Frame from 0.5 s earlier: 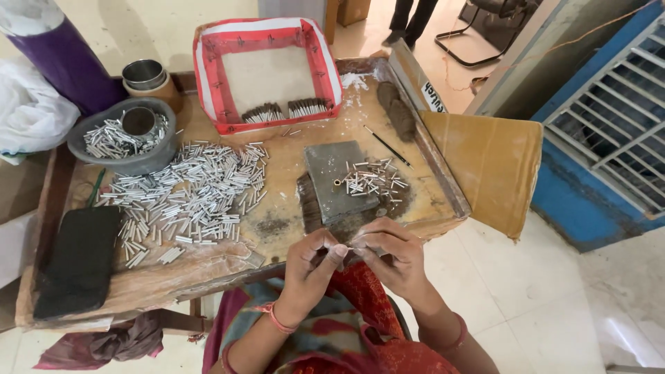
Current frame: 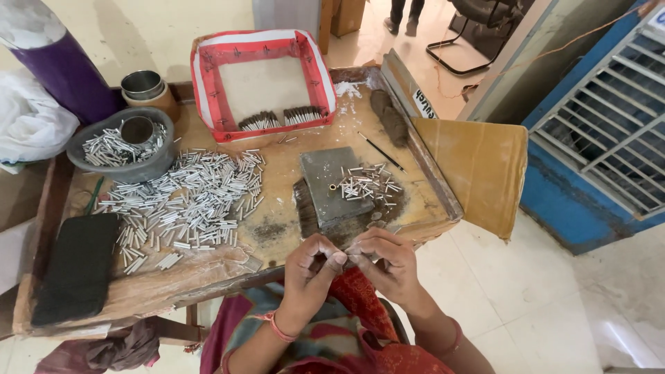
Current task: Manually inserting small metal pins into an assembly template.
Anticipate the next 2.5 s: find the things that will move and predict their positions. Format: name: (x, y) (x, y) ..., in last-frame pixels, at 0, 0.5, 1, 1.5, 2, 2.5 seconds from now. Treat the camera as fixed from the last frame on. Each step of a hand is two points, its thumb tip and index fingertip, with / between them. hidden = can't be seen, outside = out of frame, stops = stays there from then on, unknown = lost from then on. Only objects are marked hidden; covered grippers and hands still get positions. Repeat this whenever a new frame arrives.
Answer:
small white tube with metal pin: (346, 255) (342, 251) (316, 249) (323, 257) (384, 189) hidden
left hand: (342, 255)/(337, 260) (337, 253)/(333, 262) (313, 249)/(312, 264) (322, 256)/(319, 267) (298, 231)/(293, 228) (283, 225)/(278, 220)
right hand: (355, 255)/(354, 251) (352, 255)/(349, 249) (323, 263)/(321, 245) (328, 259)/(322, 250) (387, 198)/(384, 197) (364, 191)/(366, 175)

